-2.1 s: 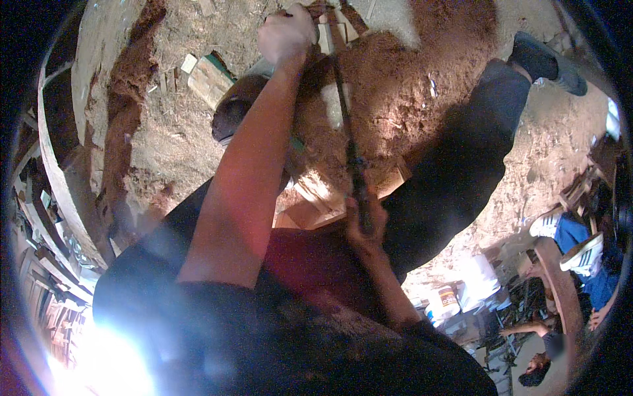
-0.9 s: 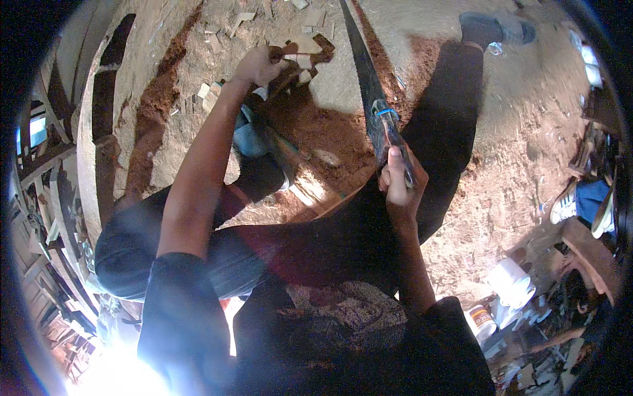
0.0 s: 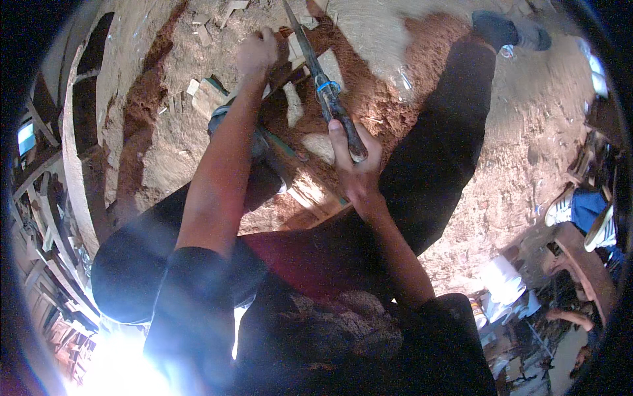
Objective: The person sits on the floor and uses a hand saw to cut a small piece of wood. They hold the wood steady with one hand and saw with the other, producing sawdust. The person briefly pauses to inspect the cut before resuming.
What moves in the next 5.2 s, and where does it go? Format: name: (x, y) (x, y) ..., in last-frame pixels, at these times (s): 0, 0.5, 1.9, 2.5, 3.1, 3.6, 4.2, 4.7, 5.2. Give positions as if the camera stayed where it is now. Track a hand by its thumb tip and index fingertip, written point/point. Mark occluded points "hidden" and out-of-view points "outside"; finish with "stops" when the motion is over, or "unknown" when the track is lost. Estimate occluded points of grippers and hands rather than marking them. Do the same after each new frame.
hand saw with blue band on handle: (321, 79) (315, 75) (316, 104) (321, 105) (317, 99) (307, 61) (308, 74) (310, 67) (308, 104)
notched wooden piece: (289, 47) (308, 52) (306, 54) (310, 54) (304, 52) (307, 50) (309, 50) (308, 49) (297, 52)
left hand: (275, 29)/(267, 39) (285, 39)/(277, 53) (284, 42)/(279, 52) (280, 41)/(274, 55) (275, 38)/(269, 57) (279, 39)/(274, 54) (277, 39)/(272, 53) (276, 36)/(274, 51) (266, 37)/(267, 52)
right hand: (335, 126)/(334, 136) (324, 113)/(330, 100) (318, 122)/(329, 100) (323, 154)/(334, 133) (324, 152)/(331, 127) (314, 118)/(321, 97) (309, 116)/(317, 103) (313, 125)/(323, 107) (315, 141)/(319, 119)

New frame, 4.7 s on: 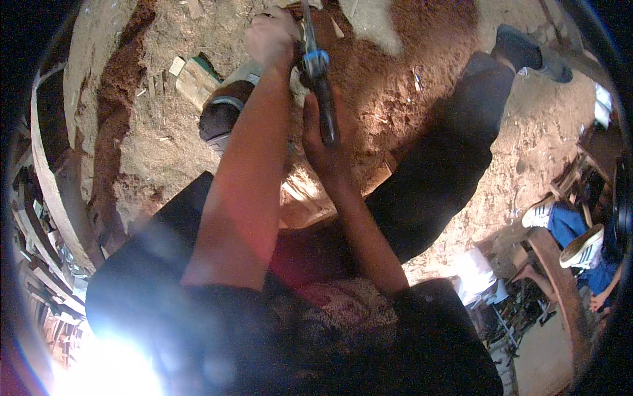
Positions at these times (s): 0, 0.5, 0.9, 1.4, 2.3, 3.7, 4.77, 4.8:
hand saw with blue band on handle: (314, 54) (308, 98) (314, 120) (317, 107) (306, 70) (306, 61) (309, 86) (303, 66)
notched wooden piece: (309, 28) (295, 30) (301, 34) (300, 28) (307, 31) (308, 29) (301, 32) (301, 32)
left hand: (272, 10)/(267, 26) (261, 10)/(259, 26) (266, 9)/(260, 27) (269, 9)/(259, 28) (280, 13)/(266, 25) (277, 10)/(265, 28) (268, 12)/(255, 33) (267, 11)/(254, 33)
right hand: (312, 123)/(323, 101) (314, 141)/(320, 116) (313, 151)/(323, 128) (315, 154)/(327, 128) (313, 132)/(325, 102) (309, 121)/(323, 97) (303, 136)/(317, 106) (301, 126)/(314, 96)

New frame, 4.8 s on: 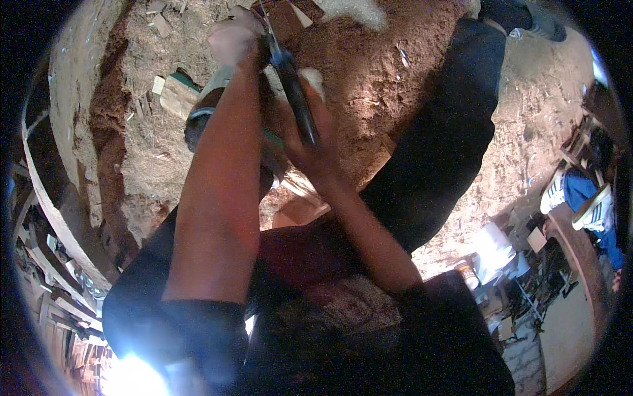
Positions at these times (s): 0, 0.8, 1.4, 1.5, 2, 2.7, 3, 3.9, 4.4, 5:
hand saw with blue band on handle: (279, 55) (280, 40) (297, 107) (291, 95) (270, 42) (281, 85) (304, 118) (265, 56) (272, 57) (284, 79)
notched wooden piece: (278, 23) (282, 19) (273, 24) (275, 22) (274, 18) (266, 20) (274, 23) (266, 20) stops
left hand: (238, 9)/(231, 32) (236, 8)/(231, 31) (237, 5)/(228, 27) (234, 11)/(226, 33) (231, 9)/(227, 29) (231, 10)/(224, 29) (232, 4)/(227, 26) (222, 10)/(219, 30) (232, 9)/(227, 29) (231, 9)/(223, 30)
right hand: (287, 117)/(296, 84) (283, 108)/(295, 81) (298, 159)/(308, 128) (289, 146)/(298, 116) (275, 111)/(288, 80) (301, 151)/(306, 108) (311, 156)/(318, 112) (293, 136)/(297, 91) (284, 128)/(290, 81) (301, 141)/(300, 96)

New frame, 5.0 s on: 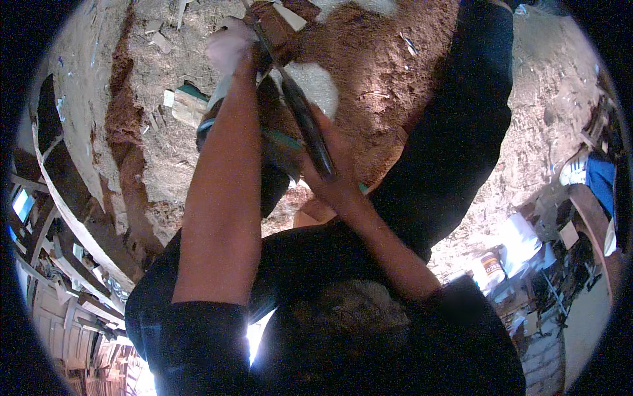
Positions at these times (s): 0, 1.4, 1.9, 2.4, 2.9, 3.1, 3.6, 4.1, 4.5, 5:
hand saw with blue band on handle: (290, 86) (331, 121) (308, 82) (345, 131) (367, 131) (382, 110) (368, 113) (352, 101) (311, 66) (299, 73)
notched wooden piece: (273, 27) (298, 23) (292, 22) (288, 17) (271, 33) (265, 30) (270, 33) (285, 23) stops
left hand: (232, 20)/(228, 40) (247, 12)/(248, 27) (248, 13)/(248, 29) (245, 9)/(247, 28) (214, 13)/(230, 25) (236, 22)/(241, 27) (254, 29)/(237, 31) (248, 16)/(251, 30) (249, 17)/(245, 33) (243, 15)/(237, 33)
right hand: (313, 147)/(308, 102) (338, 167)/(338, 137) (323, 142)/(325, 109) (358, 200)/(365, 167) (371, 195)/(386, 164) (390, 176)/(401, 144) (378, 167)/(389, 141) (369, 161)/(374, 134) (328, 117)/(332, 89) (318, 122)/(326, 92)

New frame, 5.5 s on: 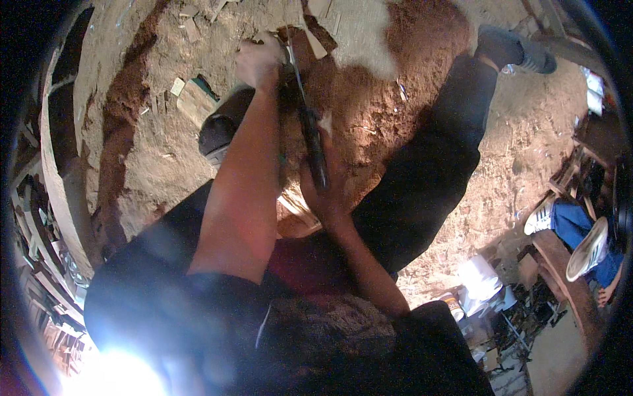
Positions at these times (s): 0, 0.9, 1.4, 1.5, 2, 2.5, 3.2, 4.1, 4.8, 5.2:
hand saw with blue band on handle: (306, 111) (313, 145) (306, 99) (297, 76) (314, 123) (304, 95) (303, 109) (301, 101) (299, 81) (307, 121)
left hand: (263, 32)/(251, 49) (269, 35)/(262, 53) (266, 36)/(261, 54) (264, 36)/(259, 54) (262, 33)/(257, 50) (271, 37)/(257, 51) (272, 36)/(259, 61) (268, 36)/(258, 56) (270, 35)/(260, 55) (261, 31)/(253, 52)
right hand: (310, 163)/(322, 132) (314, 181)/(326, 151) (314, 166)/(326, 135) (310, 146)/(322, 112) (322, 177)/(330, 144) (310, 144)/(316, 120) (307, 168)/(314, 139) (304, 166)/(318, 133) (307, 152)/(317, 118) (314, 178)/(326, 144)

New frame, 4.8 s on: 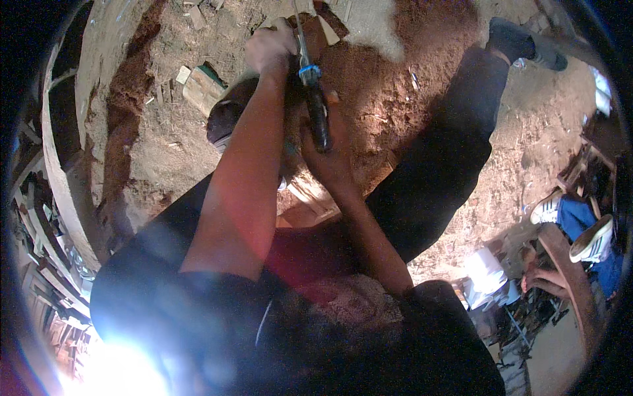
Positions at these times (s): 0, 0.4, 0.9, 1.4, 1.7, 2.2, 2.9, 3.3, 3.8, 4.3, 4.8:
hand saw with blue band on handle: (308, 69) (317, 111) (321, 127) (313, 105) (320, 139) (309, 100) (311, 118) (312, 114) (304, 68) (310, 71) (315, 112)
left hand: (277, 24)/(266, 43) (267, 20)/(259, 41) (275, 20)/(265, 39) (271, 22)/(262, 42) (270, 20)/(259, 40) (270, 22)/(261, 40) (268, 21)/(256, 40) (275, 21)/(262, 41) (275, 25)/(262, 31) (290, 67)/(270, 33) (287, 62)/(278, 38)
right hand: (316, 142)/(327, 108) (323, 168)/(336, 134) (324, 167)/(336, 137) (319, 163)/(334, 130) (318, 174)/(335, 142) (316, 155)/(332, 124) (316, 166)/(330, 134) (319, 157)/(332, 127) (311, 120)/(321, 88) (321, 120)/(325, 88) (324, 154)/(333, 124)

